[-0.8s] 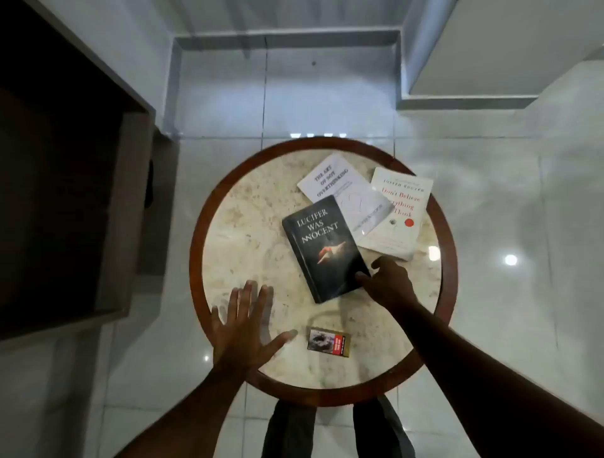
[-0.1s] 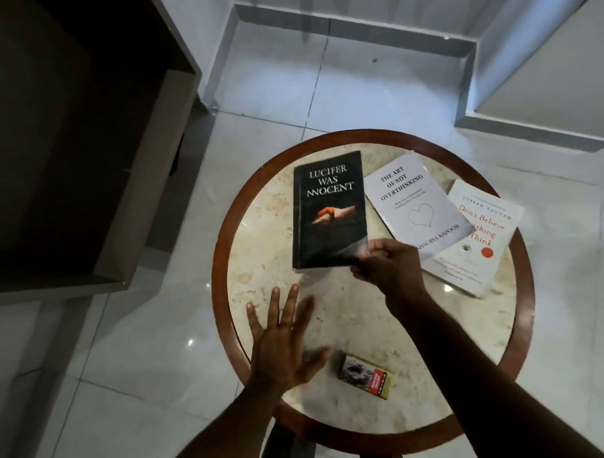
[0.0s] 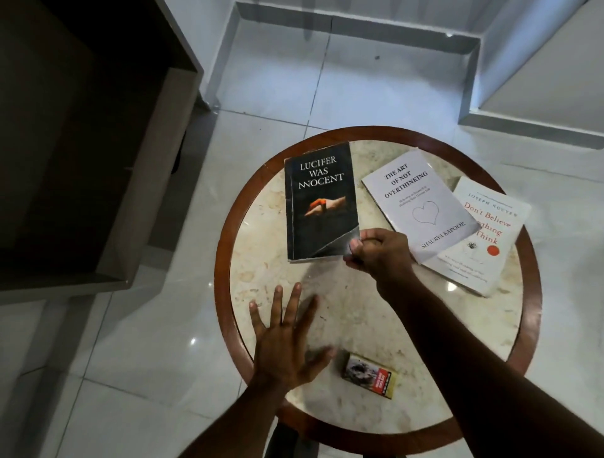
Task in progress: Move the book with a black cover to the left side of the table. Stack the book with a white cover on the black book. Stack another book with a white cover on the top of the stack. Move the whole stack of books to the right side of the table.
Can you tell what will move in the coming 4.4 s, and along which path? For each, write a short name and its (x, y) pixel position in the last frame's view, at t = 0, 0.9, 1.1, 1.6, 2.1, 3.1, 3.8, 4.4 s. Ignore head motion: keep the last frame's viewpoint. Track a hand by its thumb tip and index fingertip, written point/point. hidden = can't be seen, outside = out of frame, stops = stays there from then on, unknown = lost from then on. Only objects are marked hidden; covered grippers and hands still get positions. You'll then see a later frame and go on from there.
black book "Lucifer Was Innocent": (322, 202) (304, 192) (304, 192) (304, 192) (304, 192) (304, 192) (353, 140) (353, 149)
white book "The Art of Not Overthinking": (420, 205) (420, 190) (348, 191) (329, 206) (329, 206) hidden (347, 152) (350, 162)
white book "Don't Believe Everything You Think": (480, 237) (480, 237) (480, 237) (480, 237) (461, 220) (331, 208) (345, 195) (349, 207)
left hand: (333, 348)/(313, 294) (333, 347)/(312, 293) (332, 347)/(312, 294) (335, 347)/(315, 294) (333, 349)/(313, 294) (299, 207)/(296, 210) (300, 191)/(288, 161) (317, 217)/(308, 194)
right hand: (352, 243)/(354, 245) (457, 212)/(464, 203) (383, 218)/(390, 209) (425, 234)/(430, 230) (459, 243)/(495, 240) (362, 197)/(369, 191) (382, 198)/(386, 160) (385, 202)/(382, 183)

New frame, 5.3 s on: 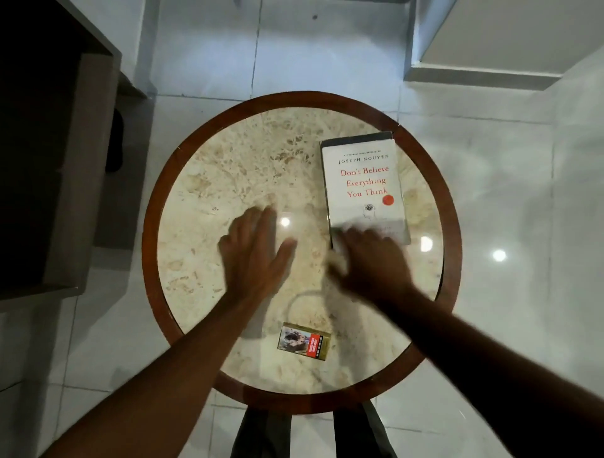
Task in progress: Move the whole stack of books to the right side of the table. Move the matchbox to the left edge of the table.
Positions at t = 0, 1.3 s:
small red and yellow matchbox: (304, 341) (232, 151)
left hand: (293, 237)/(271, 210) (275, 275)/(256, 235)
right hand: (326, 261)/(333, 227) (220, 168)/(238, 126)

